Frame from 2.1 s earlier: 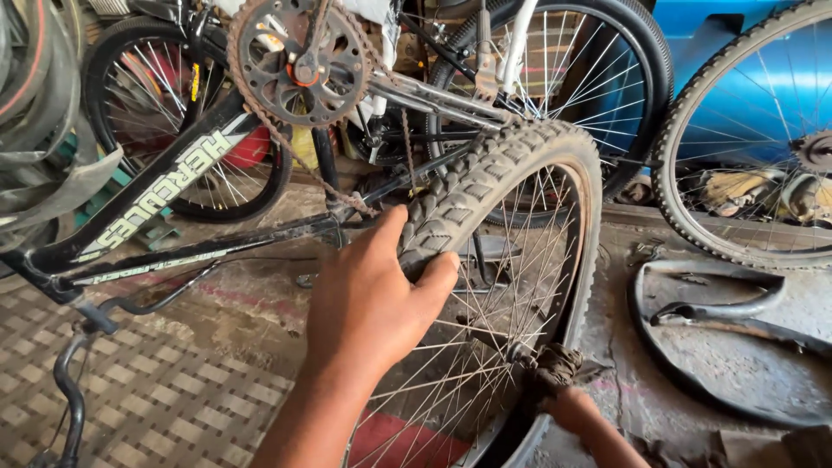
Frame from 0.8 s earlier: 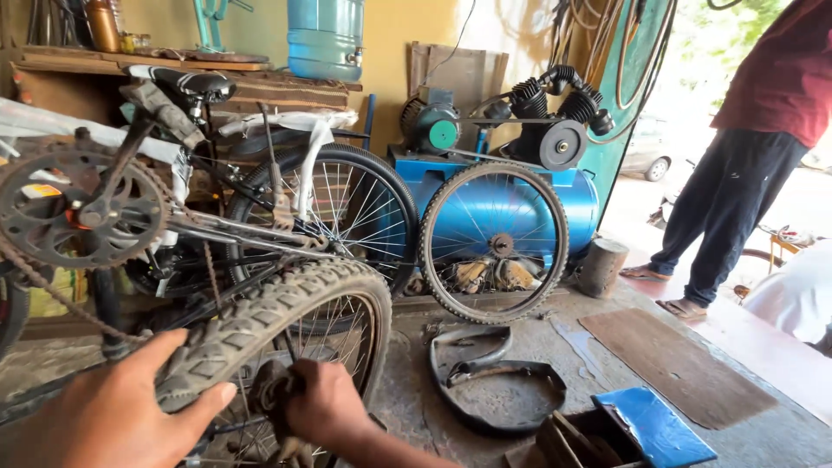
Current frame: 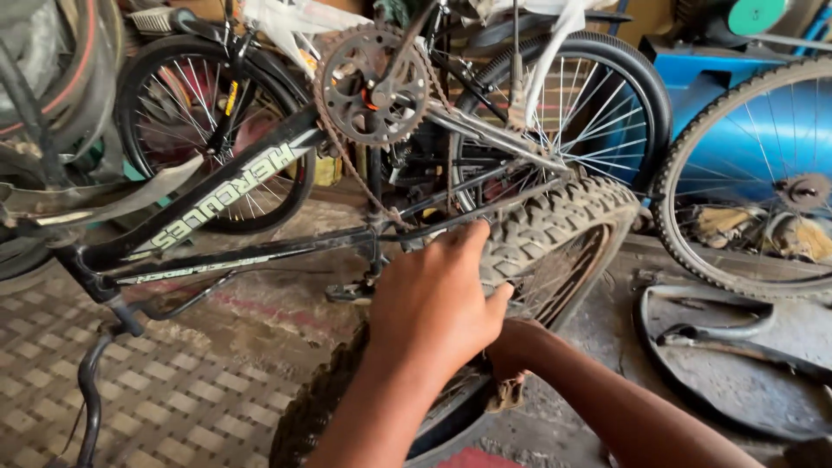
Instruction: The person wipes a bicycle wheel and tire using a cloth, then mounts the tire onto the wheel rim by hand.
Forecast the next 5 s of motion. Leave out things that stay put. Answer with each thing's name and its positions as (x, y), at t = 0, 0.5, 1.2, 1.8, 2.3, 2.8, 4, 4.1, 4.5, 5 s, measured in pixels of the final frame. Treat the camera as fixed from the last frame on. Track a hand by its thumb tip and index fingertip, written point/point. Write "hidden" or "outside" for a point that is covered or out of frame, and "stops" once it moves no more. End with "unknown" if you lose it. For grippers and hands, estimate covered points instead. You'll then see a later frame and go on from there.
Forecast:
bicycle wheel with knobby tire: (474, 331) (460, 328) (451, 322) (493, 291) (578, 244) (599, 263) (497, 317) (513, 295) (514, 322) (494, 311)
dirty brown cloth: (504, 387) (481, 376) (469, 370) (501, 355) (522, 363) (548, 365) (565, 283) (583, 258) (527, 283) (505, 300)
left hand: (501, 287)/(472, 226) (481, 273)/(450, 212) (469, 274)/(439, 222) (521, 247)/(490, 191) (576, 228)/(554, 180) (605, 234)/(593, 176) (394, 286)/(365, 243) (389, 271)/(349, 222) (470, 259)/(416, 199) (488, 254)/(439, 203)
right hand: (497, 371)/(475, 360) (488, 365)/(477, 357) (480, 366)/(484, 358) (490, 340)/(498, 330) (512, 338)/(503, 341) (517, 336)/(506, 326) (581, 274)/(570, 272) (590, 254)/(582, 247) (553, 277)/(539, 271) (514, 322)/(515, 310)

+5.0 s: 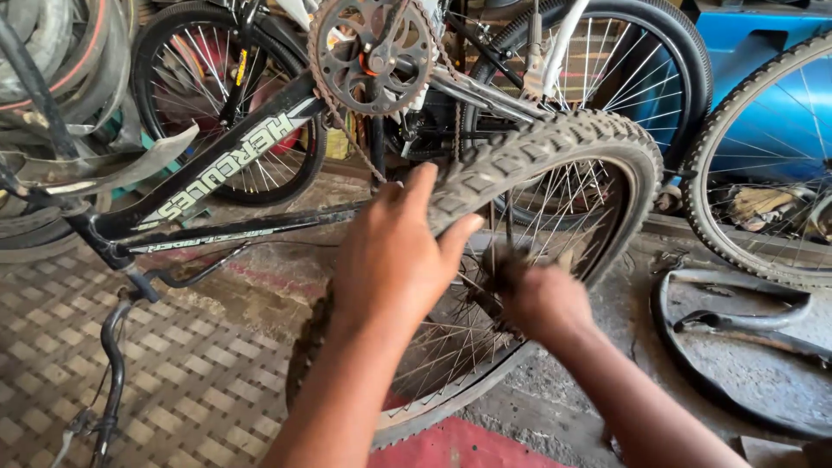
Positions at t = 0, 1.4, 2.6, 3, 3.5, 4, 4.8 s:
bicycle wheel with knobby tire: (478, 279) (495, 277) (478, 279) (487, 291) (528, 246) (453, 266) (472, 268)
dirty brown cloth: (507, 273) (521, 355) (525, 292) (551, 301) (581, 209) (556, 324) (505, 336)
left hand: (474, 221)/(426, 167) (517, 239)/(464, 173) (439, 227)/(393, 168) (440, 234)/(394, 182) (449, 207)/(395, 145) (410, 188)/(378, 152) (478, 222)/(445, 166)
right hand: (515, 296)/(517, 284) (509, 340)/(510, 312) (554, 272)/(540, 257) (570, 274)/(564, 280) (569, 236)/(572, 206) (544, 289)/(541, 284) (497, 318)/(494, 313)

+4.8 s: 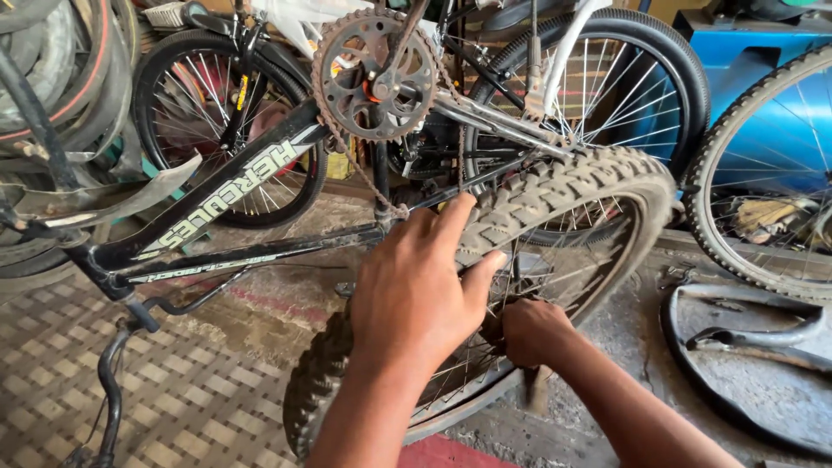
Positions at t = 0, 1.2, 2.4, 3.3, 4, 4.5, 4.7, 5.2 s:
bicycle wheel with knobby tire: (491, 306) (494, 309) (745, 424) outside (803, 382) (823, 368) (657, 295) (589, 268)
dirty brown cloth: (523, 364) (522, 368) outside outside (731, 422) (692, 458) (659, 390) (637, 376)
left hand: (496, 256)/(459, 198) (500, 256)/(465, 192) (789, 321)/(682, 265) outside outside outside (552, 368)/(544, 264) (464, 232)/(472, 230)
right hand: (513, 345)/(510, 339) (513, 342)/(514, 335) outside outside (731, 433)/(771, 398) (694, 419)/(697, 425) (677, 362)/(683, 370) (643, 333)/(643, 341)

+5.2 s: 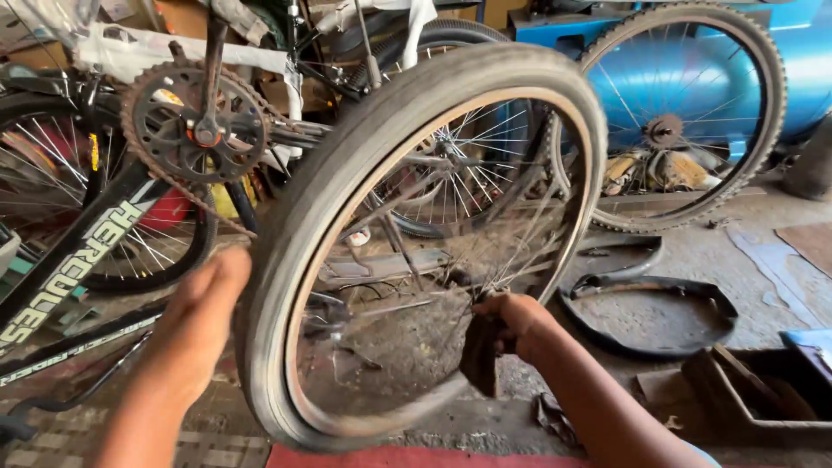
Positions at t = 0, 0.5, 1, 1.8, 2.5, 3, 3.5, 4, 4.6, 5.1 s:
bicycle wheel with knobby tire: (426, 257) (426, 276) (440, 273) (450, 272) (450, 315) (431, 300) (432, 292) (423, 289) stops
dirty brown cloth: (484, 344) (494, 316) (495, 336) (492, 313) (489, 336) (573, 255) (482, 325) (523, 297) (477, 333) (472, 351)
left hand: (226, 259)/(264, 252) (374, 230)/(339, 206) (409, 232)/(368, 205) (438, 245)/(389, 199) (407, 268)/(355, 220) (360, 256)/(330, 230) (375, 243)/(335, 216) (357, 242)/(324, 215) (341, 248)/(312, 229) (347, 246)/(313, 221)
right hand: (480, 304)/(483, 311) (504, 284)/(508, 290) (503, 305)/(508, 303) (497, 345)/(497, 329) (484, 338)/(474, 337) (605, 247)/(593, 229) (488, 335)/(497, 314) (538, 286)/(529, 270) (472, 325)/(478, 312) (478, 334)/(473, 325)

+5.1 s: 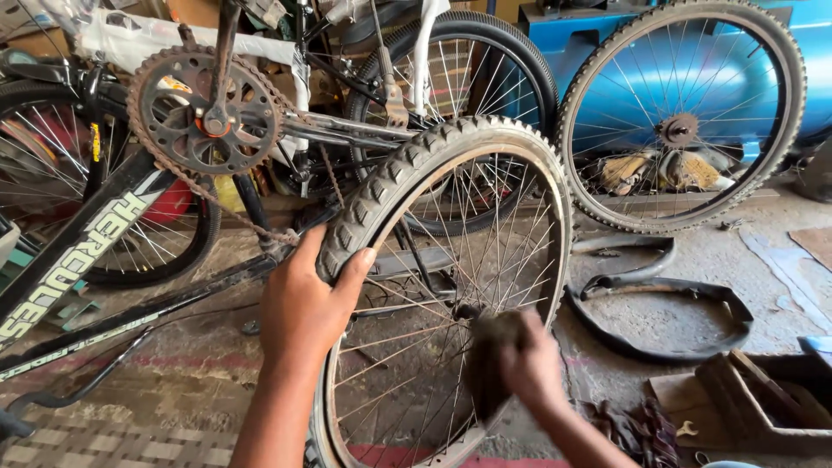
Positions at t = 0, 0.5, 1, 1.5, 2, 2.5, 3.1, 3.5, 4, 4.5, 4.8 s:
bicycle wheel with knobby tire: (445, 302) (439, 304) (440, 298) (464, 297) (482, 295) (507, 299) (492, 300) (458, 296) (470, 295) (451, 298) (413, 310)
dirty brown cloth: (491, 358) (457, 425) (520, 413) (508, 322) (501, 306) (511, 301) (499, 304) (480, 314) (533, 191) (532, 394) hidden
left hand: (372, 252)/(336, 225) (361, 251)/(327, 231) (366, 251)/(329, 229) (403, 253)/(365, 228) (439, 255)/(391, 219) (492, 261)/(436, 217) (467, 259)/(415, 215) (395, 260)/(354, 227) (389, 247)/(371, 234) (374, 262)/(329, 248) (339, 246)/(289, 200)
right hand: (498, 340)/(492, 331) (466, 411)/(463, 400) (508, 410)/(517, 398) (510, 332)/(515, 316) (525, 328)/(509, 316) (535, 345)/(531, 332) (517, 330)/(510, 314) (489, 323)/(477, 312) (517, 204)/(517, 182) (489, 319)/(483, 310) (583, 225)/(591, 207)

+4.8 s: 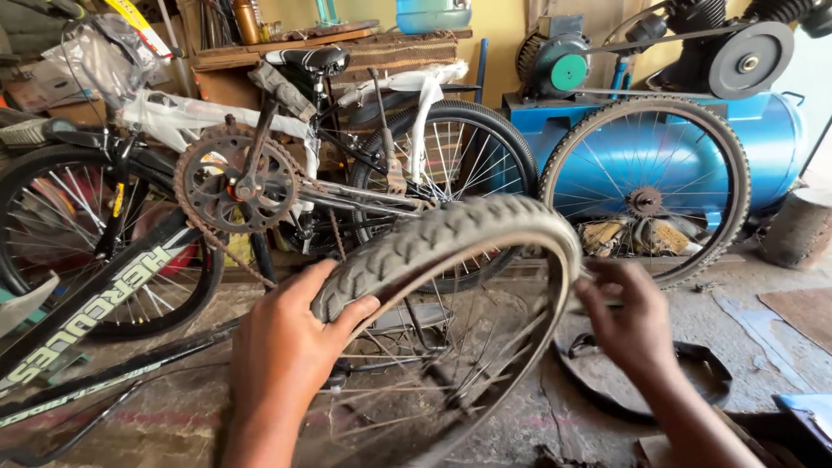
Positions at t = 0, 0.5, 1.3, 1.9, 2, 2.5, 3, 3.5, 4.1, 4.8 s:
bicycle wheel with knobby tire: (435, 358) (444, 365) (536, 406) (485, 397) (494, 394) (498, 332) (500, 317) (493, 335) (500, 346) (504, 326)
left hand: (376, 302)/(335, 263) (448, 305)/(395, 259) (532, 242)/(483, 233) (471, 279)/(447, 277) (435, 289)/(418, 295) (409, 275)/(409, 298) (437, 246)/(433, 264) (408, 256)/(405, 275) (411, 221)/(414, 238) (423, 280)/(422, 301)
right hand: (574, 286)/(581, 271) (554, 296)/(566, 252) (661, 338)/(660, 302) (493, 320)/(481, 316) (502, 284)/(486, 299) (520, 243)/(514, 244) (551, 226)/(532, 213) (434, 311)/(407, 304) (426, 338)/(417, 309) (567, 232)/(551, 214)

